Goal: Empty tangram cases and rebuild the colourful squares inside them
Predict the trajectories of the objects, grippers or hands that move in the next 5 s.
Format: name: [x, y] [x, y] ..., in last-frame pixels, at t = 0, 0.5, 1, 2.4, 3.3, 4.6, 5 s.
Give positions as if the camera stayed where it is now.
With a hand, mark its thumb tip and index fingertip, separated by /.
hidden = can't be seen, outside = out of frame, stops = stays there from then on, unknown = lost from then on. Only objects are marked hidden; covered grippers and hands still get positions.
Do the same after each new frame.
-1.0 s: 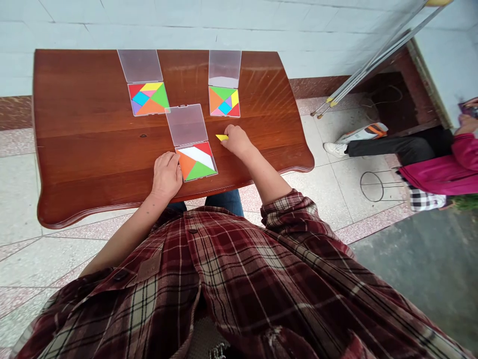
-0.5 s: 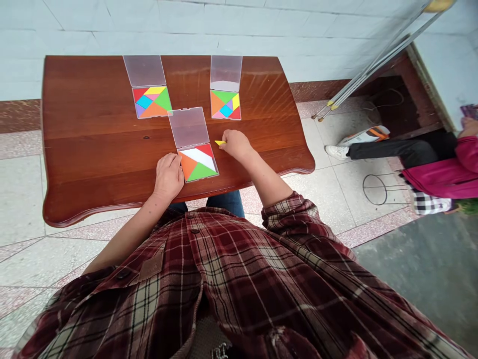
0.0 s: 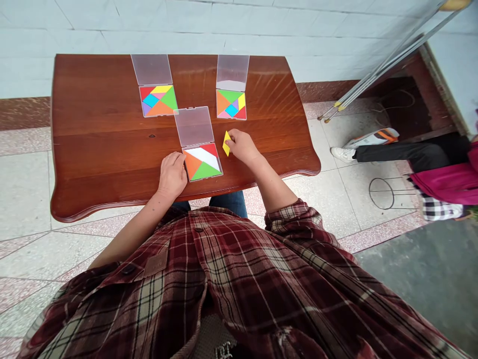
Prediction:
yellow parallelogram tangram piece: [226, 144] [228, 146] [218, 156] [214, 157] [216, 164] stops
blue square tangram piece: hidden hidden [244, 140] [244, 140] [244, 140] [229, 134] [201, 153]
right hand: [226, 142]/[225, 141] [226, 141]/[228, 131] [216, 155]/[218, 153] [211, 163]/[207, 157] [253, 143]/[249, 140] [226, 140]/[231, 130] [200, 158]/[201, 144]

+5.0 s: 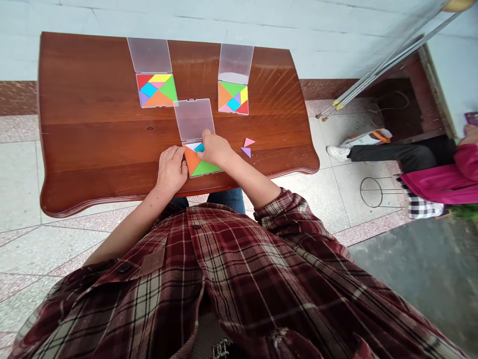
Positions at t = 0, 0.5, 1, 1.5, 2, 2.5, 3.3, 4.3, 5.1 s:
small pink triangle tangram piece: [249, 142] [249, 142] [249, 142] [249, 142] [249, 142] [249, 142] [247, 143] [219, 148] [208, 155]
right hand: [199, 153]/[200, 139] [206, 147]/[204, 140] [208, 148]/[198, 145] [210, 149]/[199, 146] [211, 147]/[202, 141] [254, 138]/[249, 133] [250, 147]/[248, 142] [218, 152]/[217, 150] [209, 155]/[209, 153]

